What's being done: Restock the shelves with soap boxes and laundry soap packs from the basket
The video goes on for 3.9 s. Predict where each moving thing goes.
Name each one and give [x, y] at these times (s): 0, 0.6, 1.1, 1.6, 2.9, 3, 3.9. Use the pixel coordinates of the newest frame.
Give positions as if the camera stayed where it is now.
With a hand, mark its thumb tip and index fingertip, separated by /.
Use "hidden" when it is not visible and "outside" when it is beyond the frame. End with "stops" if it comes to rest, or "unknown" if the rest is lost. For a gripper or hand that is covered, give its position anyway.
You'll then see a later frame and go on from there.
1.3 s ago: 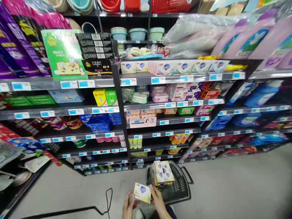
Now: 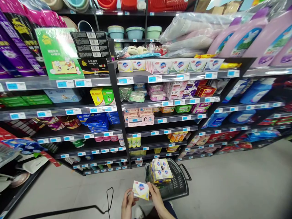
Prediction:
left hand: [131, 191]/[132, 190] [132, 190]/[132, 189] [132, 190]/[132, 190] [132, 189]/[132, 189] [141, 196]/[139, 184] [141, 196]/[140, 186] [141, 199]/[138, 190]
right hand: [149, 182]/[144, 187] [148, 182]/[145, 187] [148, 182]/[144, 187] [148, 180]/[144, 185] [148, 185]/[145, 181] [149, 185]/[146, 180] [148, 187]/[145, 183]

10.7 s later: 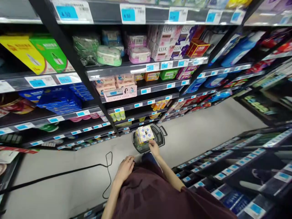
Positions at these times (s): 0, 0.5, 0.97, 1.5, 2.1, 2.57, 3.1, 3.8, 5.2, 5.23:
white and yellow soap box: [143, 137] [143, 133] [141, 139] [137, 152] [126, 154] [127, 151] [128, 152] [131, 155] [128, 156] [128, 156]
left hand: [133, 162]/[136, 159] [126, 167]/[129, 163] [131, 169]/[133, 164] [131, 153]/[130, 150] [120, 161]/[120, 161] [121, 158]/[122, 158] [122, 159]/[121, 158] [123, 160]/[122, 157] [120, 161]/[119, 157] [120, 161]/[118, 157]
right hand: [149, 144]/[149, 142] [141, 134]/[146, 132] unknown

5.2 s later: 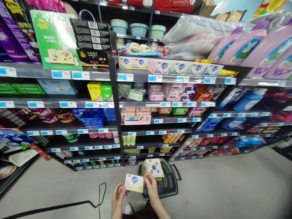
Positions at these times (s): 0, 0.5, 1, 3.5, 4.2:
right hand: [144, 175]/[144, 179] [142, 176]/[142, 180] [140, 179]/[141, 181] [121, 59]/[129, 51] [160, 194]/[160, 194]

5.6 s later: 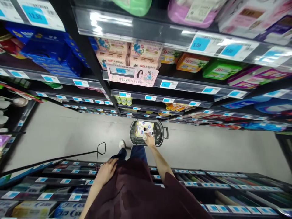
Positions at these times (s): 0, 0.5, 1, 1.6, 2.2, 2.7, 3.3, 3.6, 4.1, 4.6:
white and yellow soap box: [145, 135] [134, 148] [113, 147] [112, 147] [114, 150] [115, 151] [114, 151] [114, 151] [111, 156] [111, 155]
left hand: [116, 163]/[118, 159] [121, 155]/[124, 149] [110, 154]/[111, 147] [102, 153]/[103, 145] [104, 157]/[106, 149] [104, 158]/[107, 150] [104, 158]/[107, 150] [105, 157]/[107, 149] [103, 160]/[103, 148] [104, 159]/[104, 149]
right hand: [146, 140]/[145, 133] [134, 152]/[133, 145] [113, 151]/[112, 143] [115, 151]/[121, 141] [122, 148]/[123, 143] [123, 149]/[124, 144] [123, 149]/[123, 144] [122, 150]/[123, 143] [116, 162]/[118, 153] [117, 162]/[118, 153]

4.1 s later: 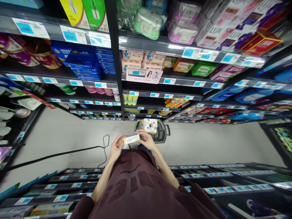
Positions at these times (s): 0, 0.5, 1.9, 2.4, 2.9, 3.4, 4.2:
right hand: [138, 141]/[137, 135] [138, 141]/[137, 135] [139, 134]/[137, 137] [138, 137]/[140, 138] [135, 143]/[136, 136] [135, 142]/[137, 136] [136, 140]/[137, 137]

